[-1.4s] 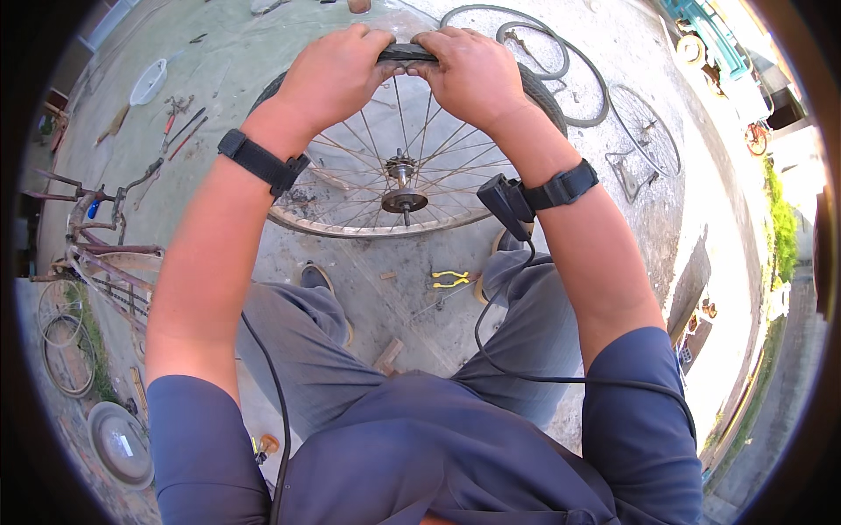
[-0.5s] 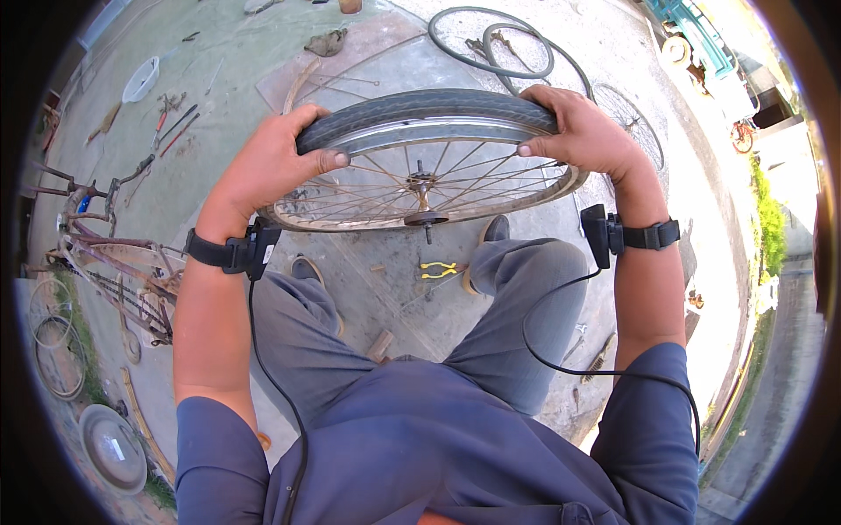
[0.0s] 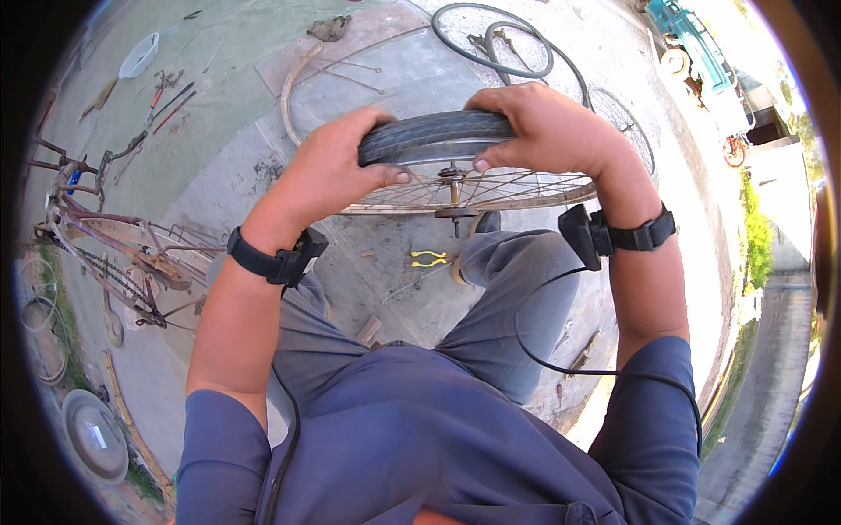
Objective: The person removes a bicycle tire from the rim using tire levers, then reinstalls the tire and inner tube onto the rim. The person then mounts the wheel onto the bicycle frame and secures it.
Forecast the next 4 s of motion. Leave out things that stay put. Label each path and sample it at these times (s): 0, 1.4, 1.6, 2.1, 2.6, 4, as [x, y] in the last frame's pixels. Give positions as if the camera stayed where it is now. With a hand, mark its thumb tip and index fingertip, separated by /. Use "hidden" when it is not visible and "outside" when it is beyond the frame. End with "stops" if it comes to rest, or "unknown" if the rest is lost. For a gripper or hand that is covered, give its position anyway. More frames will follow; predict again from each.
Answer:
spoked bicycle wheel with black tire: [451, 173] [460, 152] [461, 154] [454, 149] [450, 154] [431, 149]
left hand: [394, 173]/[390, 125] [440, 95]/[430, 73] [433, 101]/[422, 78] [414, 87]/[404, 66] [391, 103]/[385, 74] [381, 91]/[365, 78]
right hand: [482, 161]/[478, 118] [454, 90]/[463, 72] [469, 98]/[466, 75] [428, 78]/[433, 62] [454, 95]/[459, 69] [420, 76]/[428, 55]

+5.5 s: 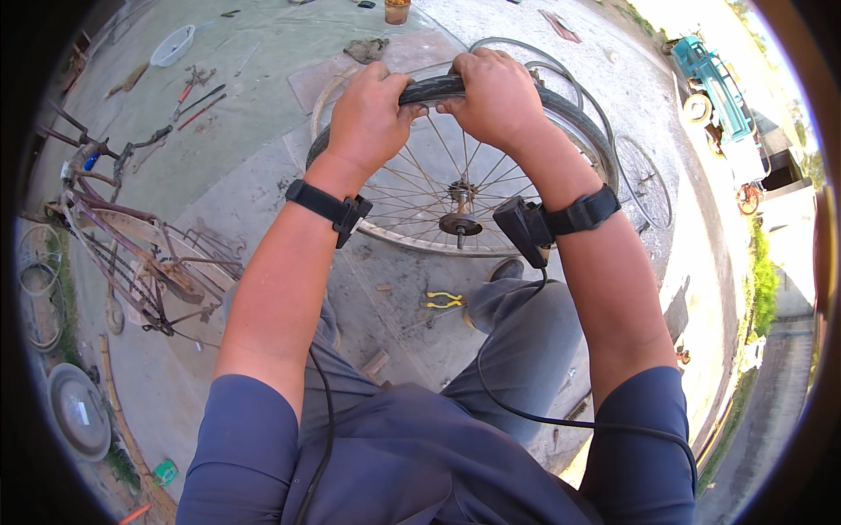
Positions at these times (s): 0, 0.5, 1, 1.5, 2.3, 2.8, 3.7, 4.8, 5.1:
spoked bicycle wheel with black tire: [461, 190] [469, 189] [476, 205] [475, 222] [488, 203] [444, 254] [427, 230] [438, 233] [435, 233]
left hand: [420, 109]/[408, 92] [407, 106]/[405, 79] [434, 151]/[424, 118] [497, 189]/[478, 149] [431, 159]/[428, 133] [403, 151]/[400, 103] [405, 137]/[389, 105] [401, 144]/[386, 116] [404, 154]/[390, 127]
right hand: [446, 104]/[462, 79] [437, 97]/[452, 77] [476, 144]/[484, 97] [526, 156]/[532, 100] [550, 142]/[574, 139] [520, 162]/[525, 134] [477, 137]/[484, 103] [479, 145]/[501, 115] [445, 143]/[456, 115]

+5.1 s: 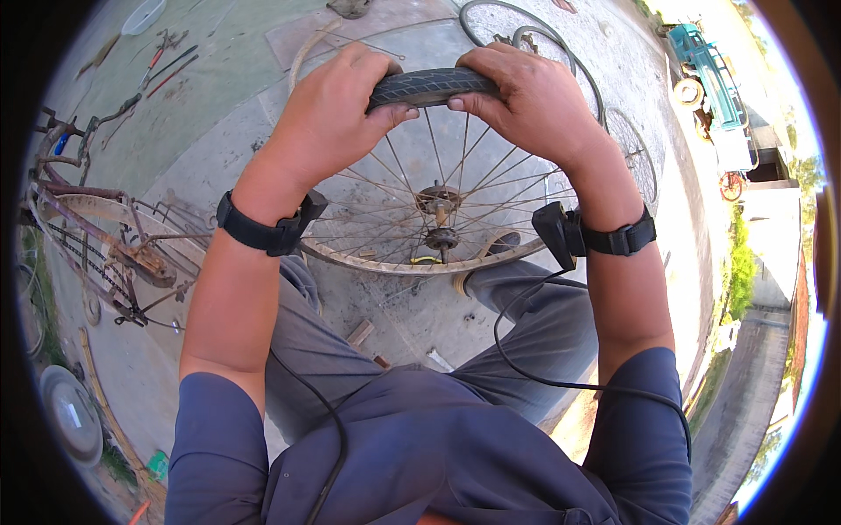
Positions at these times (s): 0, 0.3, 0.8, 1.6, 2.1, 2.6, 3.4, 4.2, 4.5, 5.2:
spoked bicycle wheel with black tire: [439, 201] [438, 204] [445, 211] [453, 219] [457, 218] [475, 236] [498, 220] [486, 219] [480, 217] [470, 214]
left hand: [405, 110]/[391, 78] [391, 130]/[383, 101] [412, 149]/[399, 121] [411, 170]/[403, 127] [425, 163]/[404, 123] [477, 181]/[448, 147] [506, 254]/[486, 254] [505, 268]/[493, 261] [522, 278]/[510, 270] [519, 307]/[511, 291]
right hand: [455, 100]/[467, 70] [474, 118]/[486, 92] [480, 143]/[508, 114] [511, 154]/[526, 117] [508, 150]/[525, 107] [550, 128]/[532, 126] [569, 215]/[550, 207] [583, 181]/[558, 187] [599, 151]/[577, 163] [592, 171]/[577, 175]

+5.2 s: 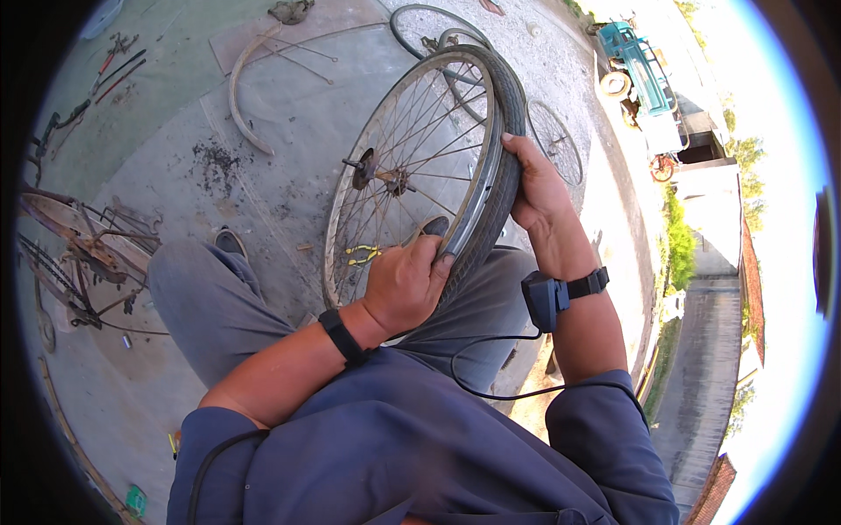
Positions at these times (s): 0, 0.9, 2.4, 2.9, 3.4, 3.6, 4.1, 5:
spoked bicycle wheel with black tire: [397, 181] [395, 181] [385, 175] [373, 163] [382, 151] [379, 146] [383, 142] [388, 123]
left hand: [449, 260]/[440, 246] [443, 279]/[437, 264] [464, 286]/[444, 261] [474, 241]/[452, 235] [435, 89]/[438, 37] [420, 86]/[440, 46] [421, 93]/[429, 59] [430, 46]/[425, 26]
right hand: [503, 137]/[490, 142] [524, 143]/[505, 147] [499, 137]/[491, 138] [447, 127]/[457, 112] [455, 102]/[464, 84] [444, 97]/[447, 75] [455, 110]/[459, 101] [456, 62]/[463, 66]

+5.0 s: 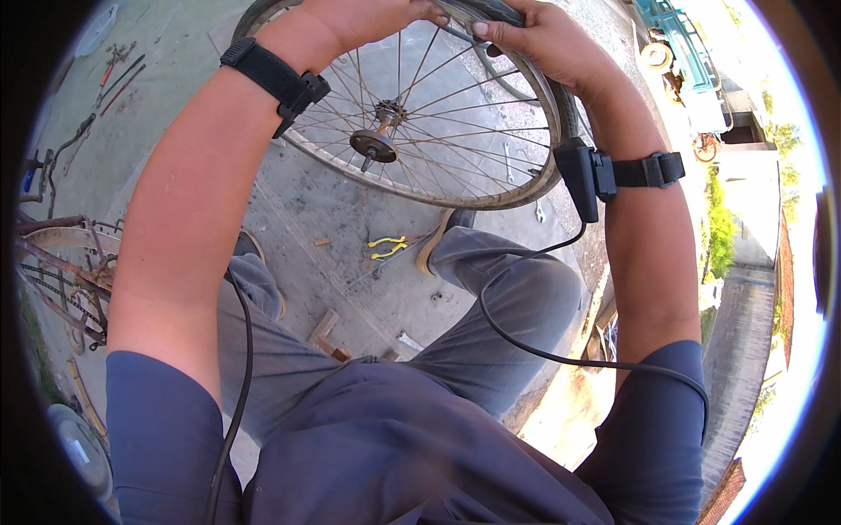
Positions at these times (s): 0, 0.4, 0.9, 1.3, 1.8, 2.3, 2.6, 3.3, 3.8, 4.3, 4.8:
spoked bicycle wheel with black tire: [390, 113] [382, 99] [382, 77] [374, 100] [351, 132] [343, 159] [360, 167] [380, 205] [406, 204] [420, 192] [421, 183]
left hand: [434, 11]/outside outside outside [377, 31]/outside [318, 37]/outside [364, 112]/[347, 79] [366, 84]/[354, 58] [363, 172]/[362, 98] [400, 130]/[378, 83] [420, 117]/[396, 72] [420, 94]/[388, 57]
right hand: [473, 30]/[483, 34] outside outside [454, 20]/[447, 27] [395, 20]/[390, 49] [369, 45]/[367, 69] [394, 30]/[374, 51] [480, 64]/[446, 71] [489, 155]/[470, 150] [494, 131]/[527, 97] [492, 111]/[532, 92]

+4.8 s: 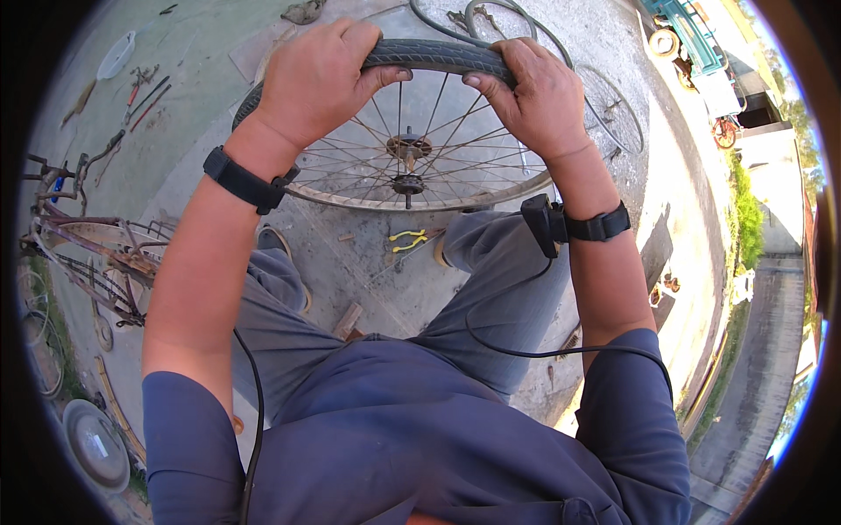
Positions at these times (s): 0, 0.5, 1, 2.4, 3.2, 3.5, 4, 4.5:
spoked bicycle wheel with black tire: [409, 147] [407, 144] [404, 143] [396, 134] [396, 144] [381, 110] [374, 169] [366, 190]
left hand: [399, 74]/[367, 47] [394, 58]/[368, 35] [390, 48]/[355, 33] [360, 60]/[344, 28] outside [471, 74]/[459, 77] [415, 213]/[415, 189] [370, 249]/[364, 216]
right hand: [463, 81]/[498, 60] [456, 65]/[499, 57] [456, 43]/[494, 51] [445, 62]/[463, 35] [499, 42]/[482, 75] [423, 142]/[421, 135] [422, 240]/[432, 225] [394, 246]/[404, 204]

